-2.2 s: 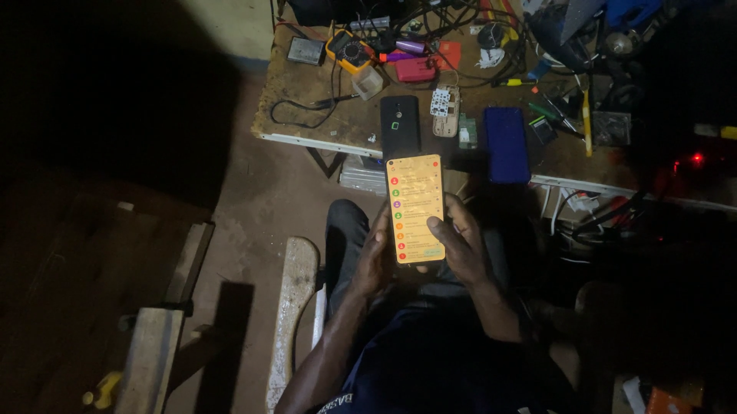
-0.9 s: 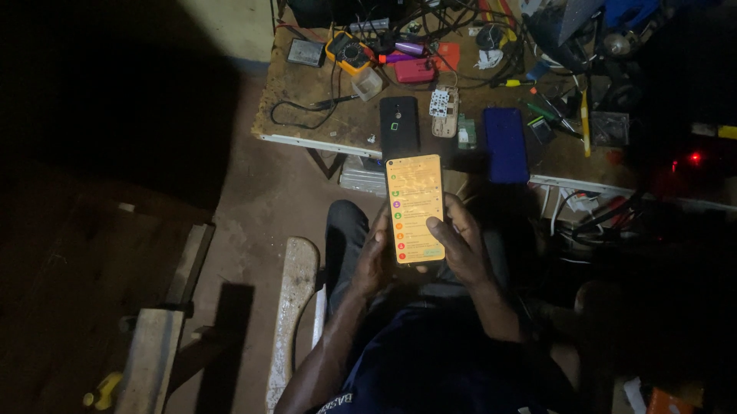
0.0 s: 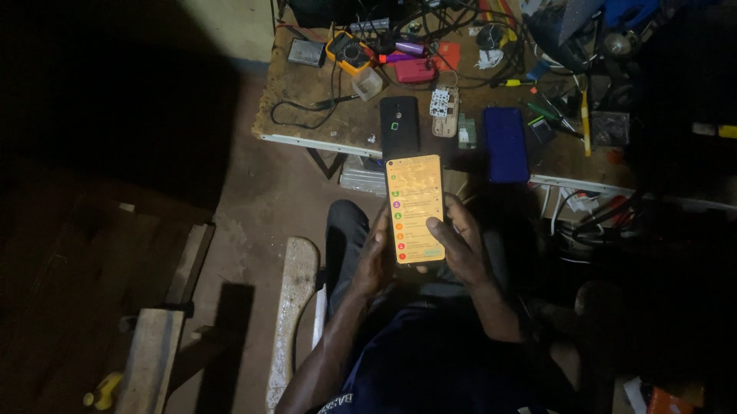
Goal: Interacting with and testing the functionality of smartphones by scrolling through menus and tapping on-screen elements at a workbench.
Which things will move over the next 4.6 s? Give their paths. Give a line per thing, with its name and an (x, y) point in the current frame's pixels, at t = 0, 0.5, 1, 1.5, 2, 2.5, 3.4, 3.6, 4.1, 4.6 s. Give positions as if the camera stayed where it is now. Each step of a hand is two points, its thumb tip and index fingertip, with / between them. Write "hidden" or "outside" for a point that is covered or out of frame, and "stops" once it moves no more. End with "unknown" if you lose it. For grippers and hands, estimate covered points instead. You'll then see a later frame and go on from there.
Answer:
right hand: (432, 218)/(426, 197) (429, 218)/(425, 198) (431, 218)/(426, 200) (430, 217)/(425, 197) (424, 223)/(417, 201) (423, 221)/(418, 200) (423, 222)/(417, 198) (422, 221)/(417, 197) (421, 223)/(415, 199) (417, 226)/(411, 195)

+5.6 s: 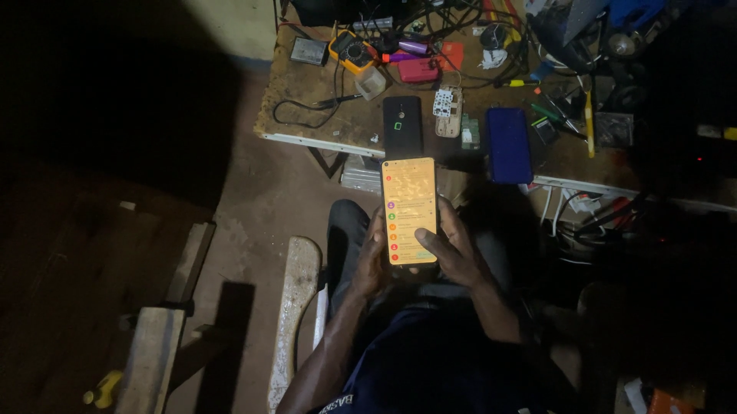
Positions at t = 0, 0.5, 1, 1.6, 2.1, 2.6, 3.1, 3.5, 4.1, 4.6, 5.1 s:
smartphone with yellowish screen: (409, 212) (409, 213) (411, 213) (413, 211) (412, 212) (411, 213) (411, 212) (410, 212) (405, 212) (403, 214) (389, 218)
left hand: (376, 229)/(395, 197) (377, 231)/(396, 196) (376, 230)/(396, 194) (382, 232)/(399, 194) (384, 234)/(399, 196) (381, 232)/(397, 197) (381, 235)/(398, 198) (380, 234)/(397, 197) (374, 232)/(389, 198) (365, 230)/(385, 201) (350, 233)/(374, 201)
right hand: (417, 230)/(413, 196) (420, 230)/(416, 194) (423, 227)/(419, 193) (427, 223)/(422, 198) (424, 232)/(420, 202) (421, 234)/(417, 198) (422, 232)/(416, 198) (420, 232)/(416, 194) (413, 234)/(411, 197) (409, 237)/(408, 194) (397, 244)/(405, 199)

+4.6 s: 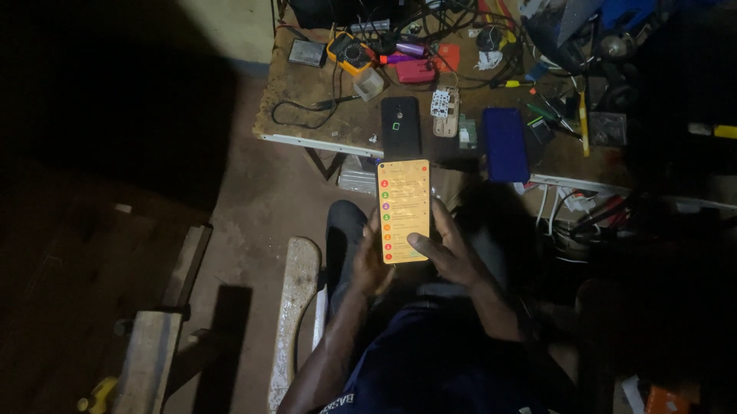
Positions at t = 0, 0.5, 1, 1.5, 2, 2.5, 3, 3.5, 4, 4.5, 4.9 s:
smartphone with yellowish screen: (403, 213) (389, 217) (331, 217) (335, 211) (330, 214) (335, 213) (337, 219) (345, 222) (337, 217) stops
left hand: (366, 229)/(385, 200) (351, 232)/(374, 200) (298, 226)/(330, 208) (302, 221)/(329, 203) (294, 223)/(326, 206) (303, 225)/(338, 209) (310, 225)/(339, 212) (322, 224)/(348, 217) (314, 222)/(334, 211) stops
right hand: (410, 235)/(409, 193) (398, 242)/(405, 198) (415, 270)/(419, 257) (422, 289)/(424, 279) (422, 279)/(423, 272) (396, 254)/(395, 250) (355, 215)/(348, 207) (362, 219)/(355, 213) (352, 214)/(347, 208) (347, 216)/(340, 229) (350, 216)/(349, 208)

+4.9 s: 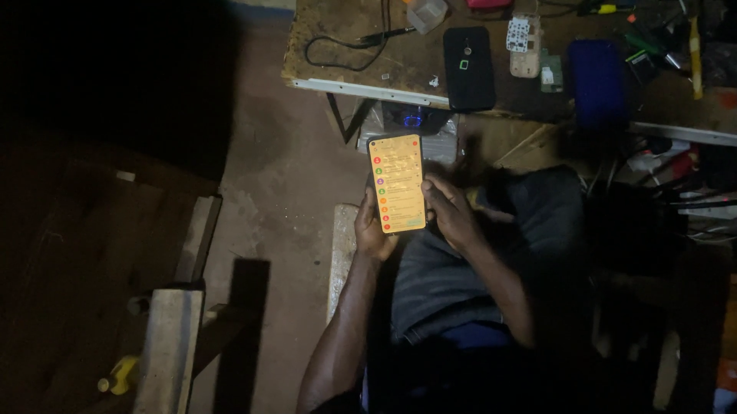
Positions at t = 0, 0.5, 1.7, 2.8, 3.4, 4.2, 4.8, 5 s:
right hand: (421, 181)/(412, 172) (422, 184)/(408, 180) (421, 181)/(404, 176) (422, 181)/(410, 173) (422, 182)/(409, 177) (421, 181)/(409, 185) (422, 182)/(410, 190) (420, 182)/(409, 180)

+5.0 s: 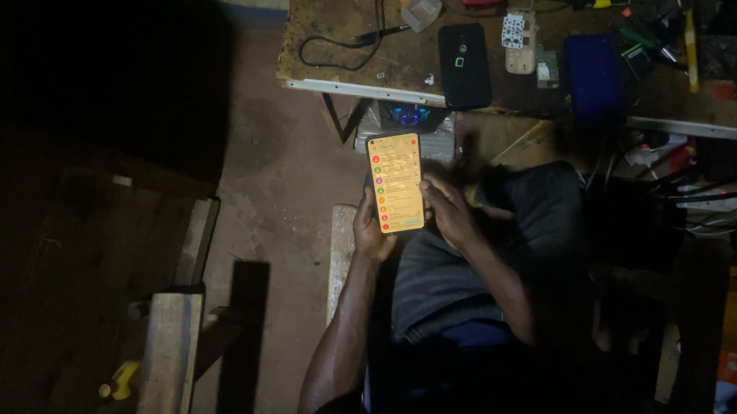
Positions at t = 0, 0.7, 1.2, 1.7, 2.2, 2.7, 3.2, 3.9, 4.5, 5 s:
right hand: (418, 181)/(407, 180) (421, 180)/(406, 183) (420, 177)/(415, 201) (419, 179)/(408, 188) (419, 179)/(408, 191) (421, 180)/(408, 178) (419, 181)/(409, 175) (421, 180)/(415, 169) (419, 181)/(407, 176) (404, 212)/(407, 179)

